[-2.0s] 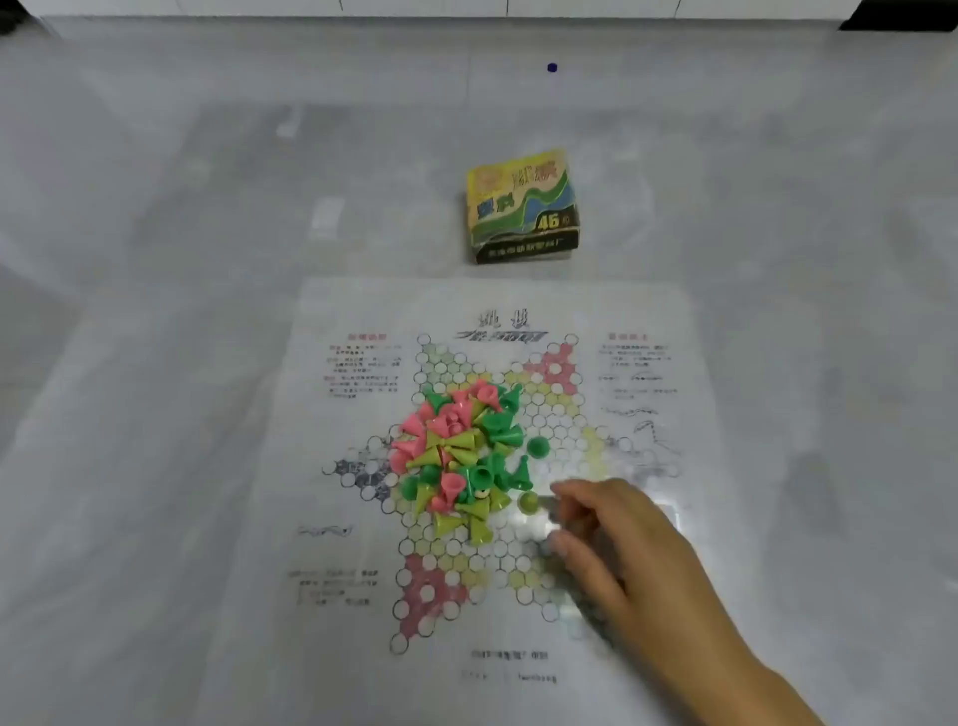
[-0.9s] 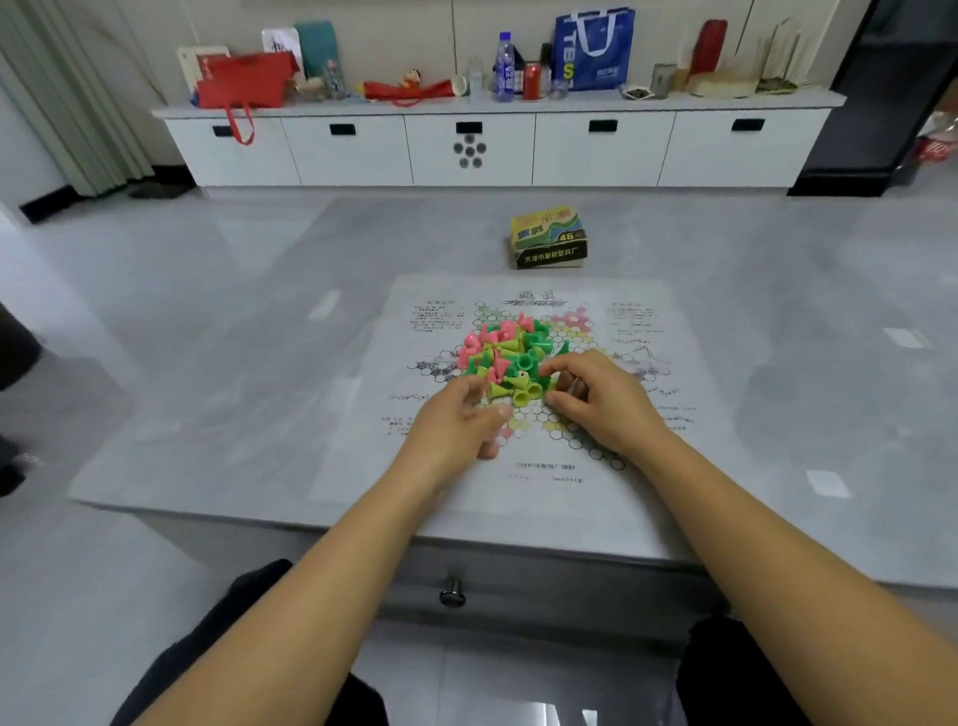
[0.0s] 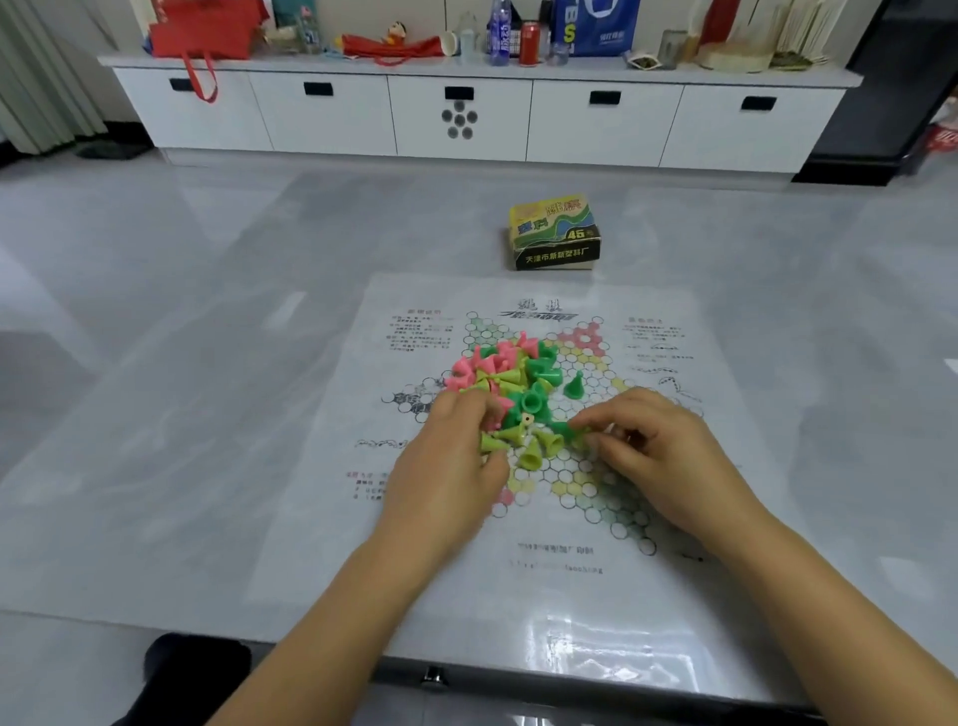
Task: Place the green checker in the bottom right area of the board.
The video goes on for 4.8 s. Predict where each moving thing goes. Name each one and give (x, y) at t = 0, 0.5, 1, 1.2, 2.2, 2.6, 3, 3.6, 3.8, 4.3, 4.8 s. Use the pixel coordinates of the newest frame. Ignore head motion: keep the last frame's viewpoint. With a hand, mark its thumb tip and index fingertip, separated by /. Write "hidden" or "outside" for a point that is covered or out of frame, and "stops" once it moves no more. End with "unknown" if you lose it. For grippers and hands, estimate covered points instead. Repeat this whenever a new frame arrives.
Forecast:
light green cone checker: (579, 442) (564, 425) (610, 453) (609, 454) (652, 545) (654, 553) stops
light green cone checker: hidden hidden hidden hidden hidden hidden hidden (618, 436) (633, 434) (657, 507) (659, 513)
light green cone checker: hidden hidden hidden hidden hidden hidden (575, 441) (579, 439) (581, 444) (602, 518) (605, 513)
left hand: (503, 439)/(507, 406) (521, 418)/(508, 355) (455, 379)/(443, 345) (466, 394)/(460, 362) (490, 430)/(490, 402) (512, 437)/(515, 393) (548, 461)/(555, 447) (568, 447)/(562, 410) (580, 458)/(577, 433) (604, 514)/(618, 498) (597, 502)/(615, 495)
right hand: (585, 437)/(564, 422) (565, 417)/(559, 407) (604, 447)/(602, 441) (604, 453)/(597, 440) (648, 561)/(647, 535) (636, 445)/(637, 445) (597, 437)/(571, 418) (605, 439)/(615, 425) (625, 432)/(628, 425) (653, 509)/(648, 494) (676, 553)/(687, 530)

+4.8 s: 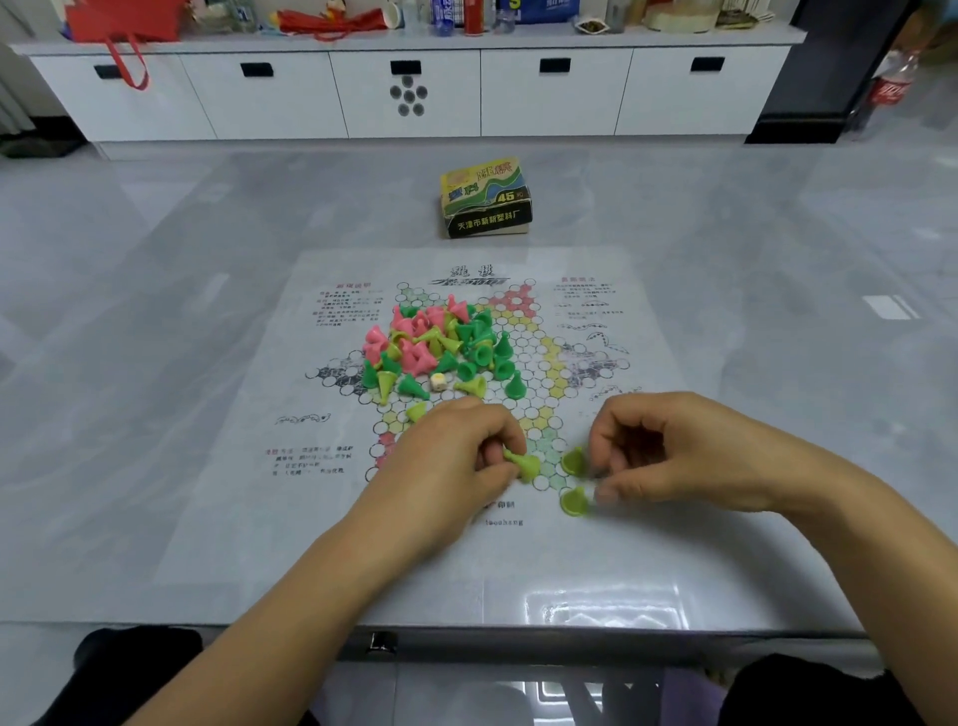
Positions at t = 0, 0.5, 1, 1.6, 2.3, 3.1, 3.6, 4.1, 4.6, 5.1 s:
light green cone checker: (524, 466) (536, 477) stops
light green cone checker: (416, 412) (416, 412) (416, 412) (416, 412) (436, 425) (497, 448) (511, 460) stops
light green cone checker: (472, 386) (472, 386) (472, 386) (472, 386) (461, 385) (567, 392) (567, 431) (559, 438) stops
left hand: (517, 456)/(532, 447) (542, 477)/(551, 457) (550, 479)/(553, 461) (399, 396)/(411, 383) (438, 414)/(447, 388) (503, 443)/(513, 426) (514, 460)/(517, 443) (520, 464)/(523, 447) (476, 429)/(484, 411) (386, 371)/(390, 355)
right hand: (590, 497)/(597, 473) (569, 503)/(604, 485) (572, 467)/(562, 450) (565, 409)/(560, 403) (453, 381)/(460, 359) (562, 389)/(551, 386) (570, 429)/(561, 422) (566, 437)/(551, 427) (568, 426)/(552, 421) (565, 383)/(553, 378)

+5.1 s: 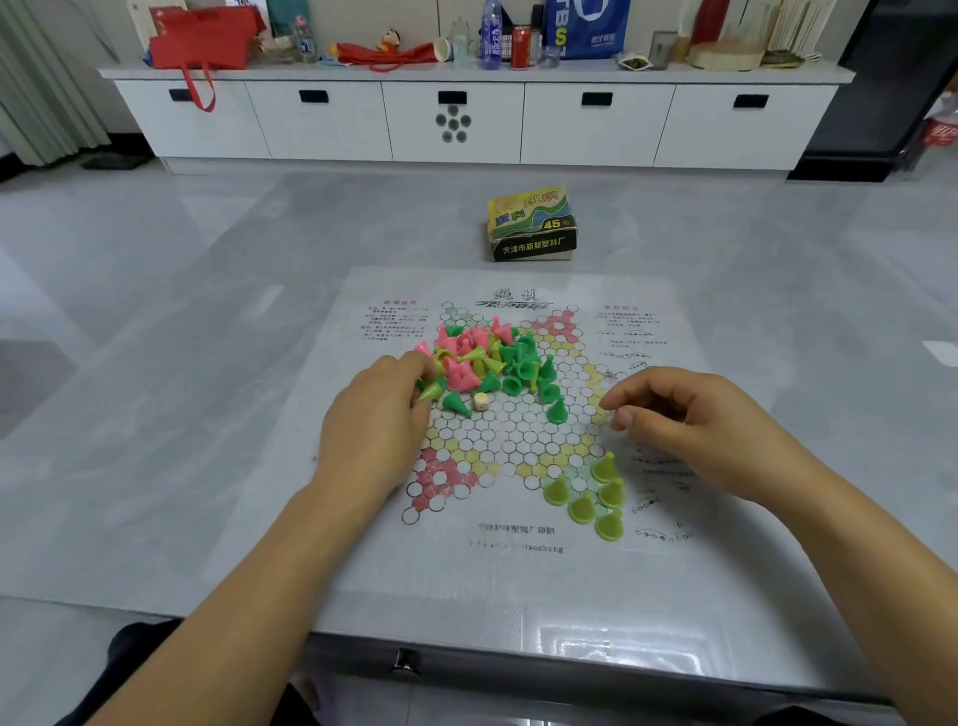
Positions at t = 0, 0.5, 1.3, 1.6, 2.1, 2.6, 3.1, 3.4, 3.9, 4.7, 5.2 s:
light green cone checker: (431, 392) (548, 416) (573, 456) (572, 467) (579, 478) stops
light green cone checker: hidden hidden hidden hidden hidden hidden hidden hidden (498, 362) (570, 371) (608, 388)
left hand: (431, 388)/(436, 372) (539, 407)/(550, 402) (467, 381)/(468, 367) (471, 388)/(474, 373) (467, 388)/(474, 376) (457, 382)/(463, 371) (435, 369)/(445, 354) (482, 350)/(491, 324) (499, 366)/(495, 359) (560, 379)/(559, 374) (533, 389)/(533, 392)
right hand: (610, 412)/(599, 405) (558, 417)/(551, 392) (568, 448)/(565, 436) (565, 447)/(554, 446) (591, 426)/(558, 444) (589, 433)/(559, 452) (592, 387)/(568, 393) (597, 365)/(572, 369) (602, 351)/(582, 354) (555, 379)/(556, 355) (605, 383)/(595, 380)

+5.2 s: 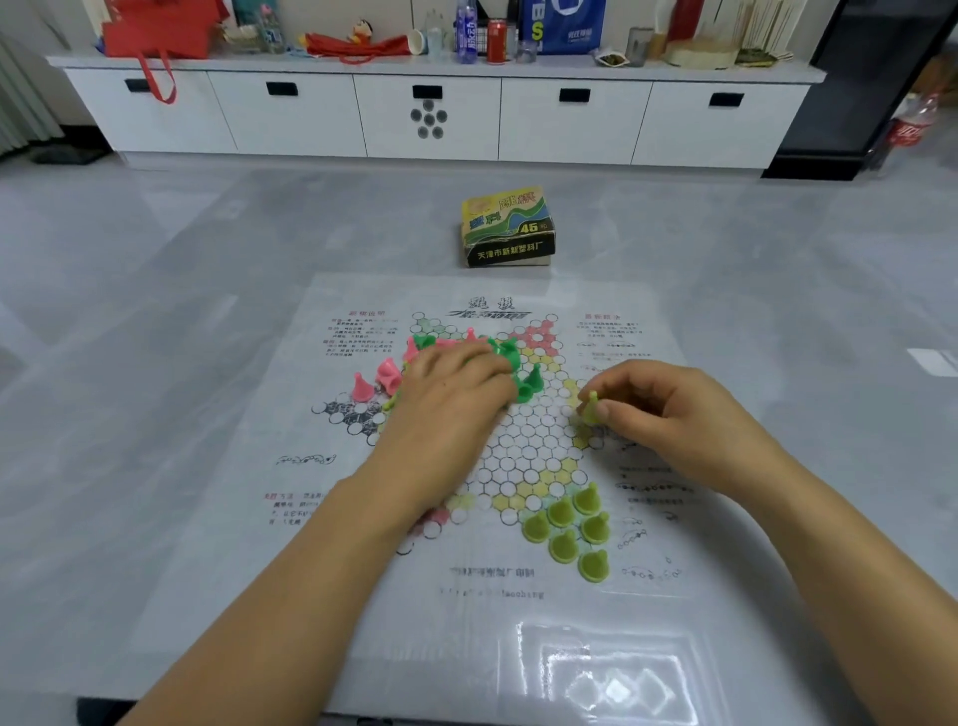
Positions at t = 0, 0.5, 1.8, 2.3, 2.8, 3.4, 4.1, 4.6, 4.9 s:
light green cone checker: (590, 410) (585, 470) stops
light green cone checker: hidden hidden (391, 395) (522, 451) (545, 452) (559, 482) stops
light green cone checker: hidden (476, 369) (476, 369) (476, 369) (476, 369) (476, 369) (476, 369) (477, 374) (494, 402)
left hand: (510, 411)/(510, 413) (461, 367)/(465, 337) (395, 387)/(387, 383) (512, 418)/(530, 417) (541, 454)/(569, 420) (555, 464)/(569, 459) (439, 353)/(453, 341) (473, 364)/(482, 352) (462, 352)/(468, 351)
right hand: (587, 405)/(576, 402) (587, 468)/(573, 454) (586, 415)/(570, 412) (584, 411)/(566, 410) (584, 413)/(568, 414) (581, 417)/(567, 416) (579, 388)/(562, 387) (565, 374)/(547, 374) (573, 379)/(556, 380)

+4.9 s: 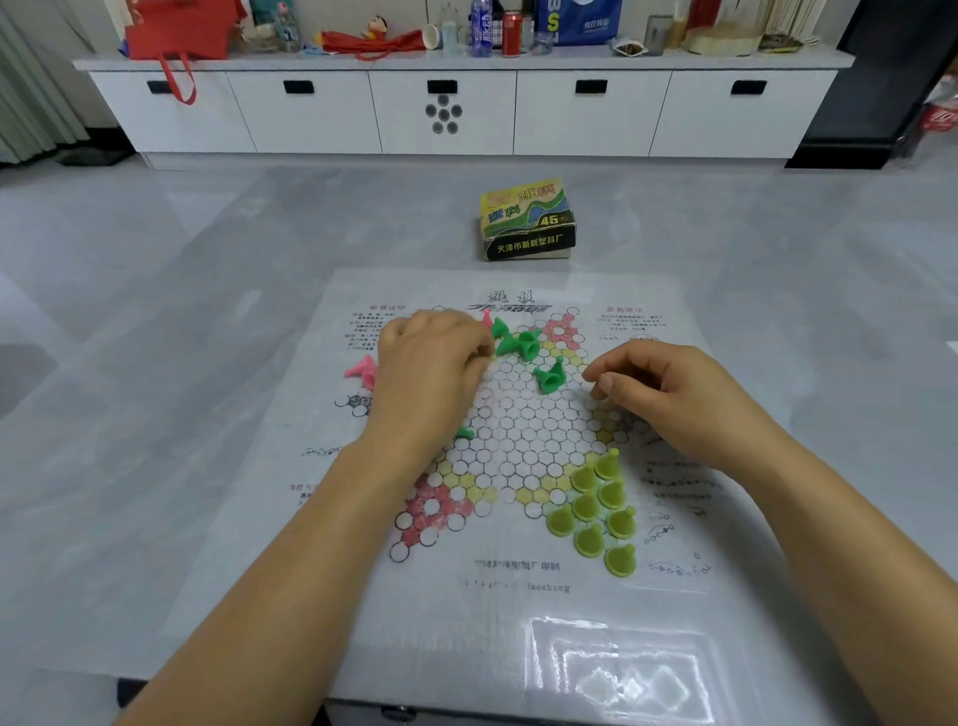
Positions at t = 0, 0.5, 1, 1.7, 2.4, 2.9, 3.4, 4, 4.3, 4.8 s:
light green cone checker: (516, 396) (552, 453) (558, 485) stops
light green cone checker: hidden hidden hidden hidden hidden (422, 364) (524, 486) (534, 498) stops
left hand: (484, 345)/(490, 344) (547, 452)/(562, 445) (558, 483)/(567, 467) (558, 487)/(574, 472) (458, 349)/(466, 331) (426, 336)/(435, 323) (528, 474)/(543, 458) (536, 499)/(549, 476) (538, 504)/(553, 479) (494, 437)/(512, 427)
right hand: (598, 372)/(580, 373) (611, 400)/(594, 404) (613, 421)/(599, 424) (608, 423)/(594, 429) (610, 412)/(595, 418) (611, 413)/(596, 419) (608, 419)/(596, 425) stops

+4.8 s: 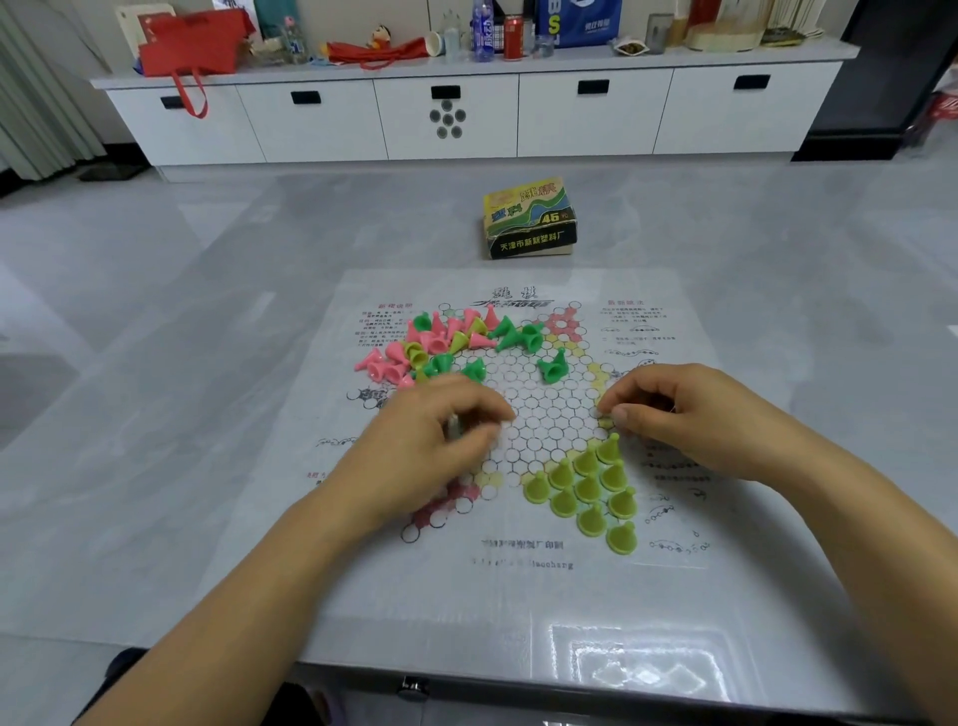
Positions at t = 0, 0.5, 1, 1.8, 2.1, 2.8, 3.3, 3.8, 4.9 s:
light green cone checker: (416, 355) (418, 358) (553, 370) (604, 421) stops
light green cone checker: hidden hidden hidden hidden hidden hidden (420, 347) (550, 395) (583, 439)
left hand: (498, 423)/(515, 414) (430, 365)/(426, 355) (553, 360)/(560, 345) (441, 336)/(448, 332) (433, 348)/(442, 345) (423, 343)/(425, 329) (430, 335)/(433, 328) (551, 396)/(564, 344) (577, 433)/(583, 422)
right hand: (604, 408)/(592, 414) (603, 407)/(593, 413) (578, 373)/(573, 352) (603, 421)/(596, 408) (608, 421)/(595, 413) (605, 411)/(593, 407) (609, 407)/(596, 403) (607, 402)/(595, 401) (606, 415)/(595, 414)

